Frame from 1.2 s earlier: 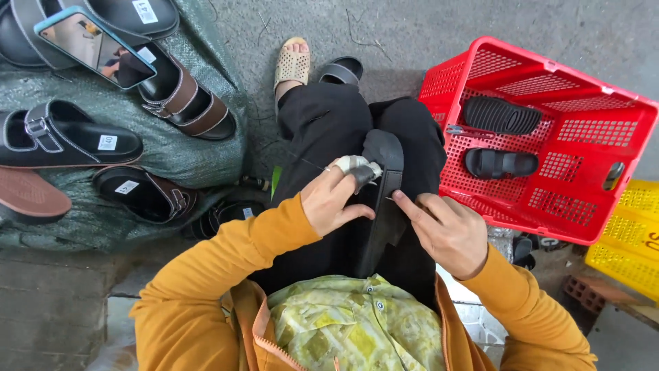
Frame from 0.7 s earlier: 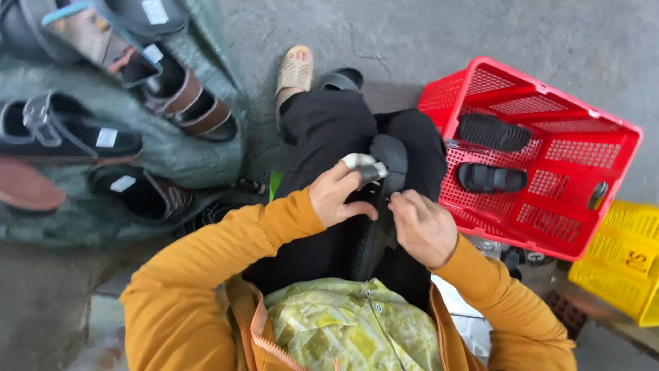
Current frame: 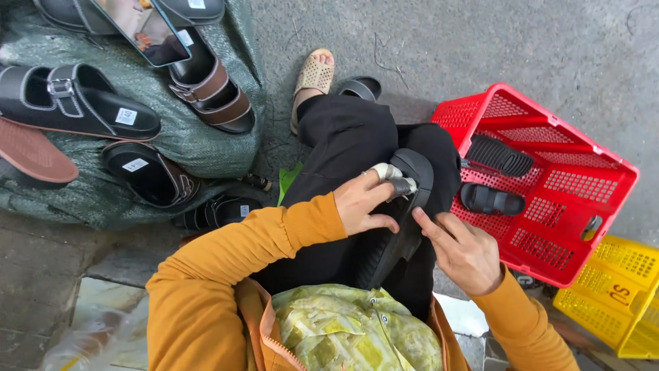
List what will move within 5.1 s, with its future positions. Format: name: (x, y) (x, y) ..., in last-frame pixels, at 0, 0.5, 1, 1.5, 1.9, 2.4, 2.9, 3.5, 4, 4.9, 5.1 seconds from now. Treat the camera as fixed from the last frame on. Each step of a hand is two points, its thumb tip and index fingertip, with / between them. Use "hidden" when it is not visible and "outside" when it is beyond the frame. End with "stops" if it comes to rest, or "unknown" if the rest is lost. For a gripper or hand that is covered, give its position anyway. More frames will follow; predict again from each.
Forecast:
black sandal with ridged sole: (396, 217) (399, 221) (391, 226) (391, 226) (391, 226) (397, 224) (397, 219) (404, 218) (406, 216) (407, 217) (411, 214)
wooden-handled awl: hidden hidden (442, 242) (442, 242) (442, 242) (432, 229) (431, 220) hidden hidden hidden hidden
left hand: (405, 236)/(395, 194) (401, 235)/(406, 187) (393, 320)/(388, 289) (399, 326)/(417, 312) (396, 329)/(416, 314) (392, 236)/(385, 194) (383, 243)/(386, 228) (394, 233)/(396, 199) (396, 215)/(391, 184) (406, 215)/(400, 197) (421, 225)/(429, 217)
right hand: (433, 234)/(416, 216) (417, 230)/(414, 212) (408, 294)/(404, 280) (403, 293)/(403, 277) (401, 288)/(405, 269) (422, 240)/(425, 217) (420, 227)/(421, 205) (417, 229)/(421, 212) (419, 224)/(422, 210) (445, 233)/(427, 211) (463, 252)/(449, 230)

